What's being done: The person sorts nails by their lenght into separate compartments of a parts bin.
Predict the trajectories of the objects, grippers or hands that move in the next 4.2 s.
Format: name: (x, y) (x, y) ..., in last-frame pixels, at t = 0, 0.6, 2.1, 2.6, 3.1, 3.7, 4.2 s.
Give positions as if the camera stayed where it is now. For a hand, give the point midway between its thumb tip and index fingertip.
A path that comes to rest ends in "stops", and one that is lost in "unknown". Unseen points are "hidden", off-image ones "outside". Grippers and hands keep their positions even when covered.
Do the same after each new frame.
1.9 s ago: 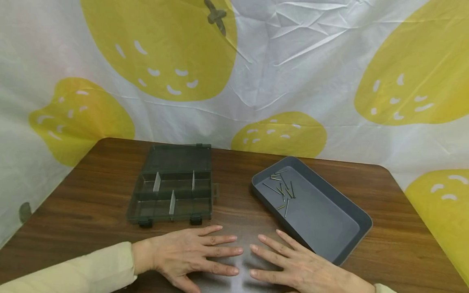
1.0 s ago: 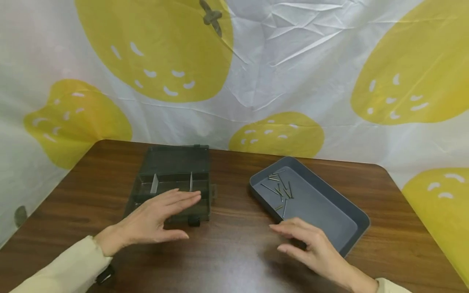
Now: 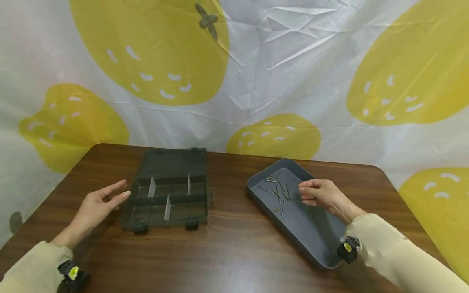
long metal nail: (287, 191) (287, 191) (289, 188) (292, 186) (278, 168) (215, 176) (188, 192)
right hand: (296, 186) (289, 186) (292, 189) (293, 186) (279, 173) (221, 184) (198, 197)

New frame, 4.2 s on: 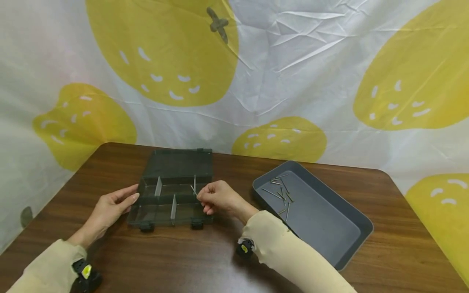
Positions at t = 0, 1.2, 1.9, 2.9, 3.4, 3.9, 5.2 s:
long metal nail: (194, 191) (186, 212) hidden hidden hidden hidden hidden
right hand: (204, 197) (199, 210) (200, 205) (275, 181) (289, 195) (290, 200) (291, 204)

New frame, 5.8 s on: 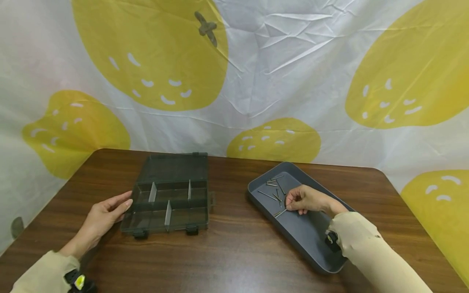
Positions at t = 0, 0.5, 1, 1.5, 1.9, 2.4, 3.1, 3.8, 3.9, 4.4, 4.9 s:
long metal nail: (281, 212) (282, 210) (282, 187) (245, 174) (207, 187) (187, 206) (188, 218) (189, 228) stops
right hand: (287, 205) (290, 202) (291, 185) (257, 176) (223, 186) (204, 203) (204, 209) (203, 210) (203, 210) (220, 188) (258, 175)

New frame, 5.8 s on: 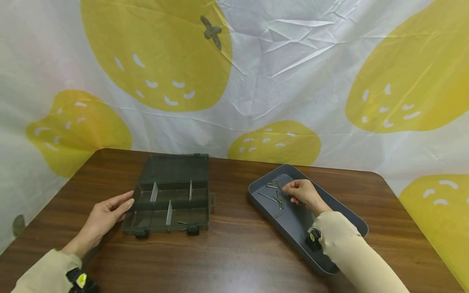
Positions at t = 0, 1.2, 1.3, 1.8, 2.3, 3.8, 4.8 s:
long metal nail: (280, 188) (278, 189) (278, 189) (278, 188) (280, 186) (254, 174) (198, 191)
right hand: (283, 188) (284, 192) (284, 192) (285, 192) (285, 190) (263, 179) (212, 195)

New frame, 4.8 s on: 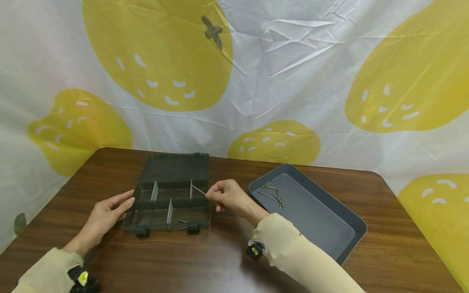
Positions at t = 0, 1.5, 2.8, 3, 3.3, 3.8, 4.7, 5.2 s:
long metal nail: (199, 190) (188, 212) (187, 219) stops
right hand: (212, 194) (204, 210) (239, 183) (257, 178) (274, 177) (279, 187) (278, 191) (279, 192)

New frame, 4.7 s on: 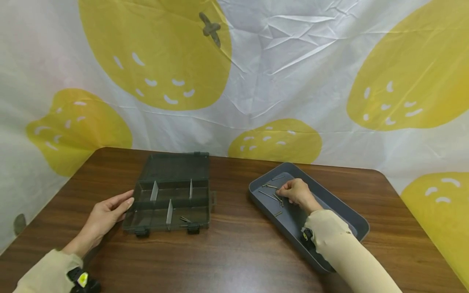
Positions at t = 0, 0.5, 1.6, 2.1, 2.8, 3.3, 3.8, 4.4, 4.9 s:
long metal nail: (280, 199) (282, 199) (285, 196) (285, 195) (282, 187) (267, 181) (239, 179) (206, 196) (202, 205)
right hand: (279, 191) (280, 192) (282, 187) (283, 186) (282, 181) (266, 173) (239, 171) (208, 186) (203, 195)

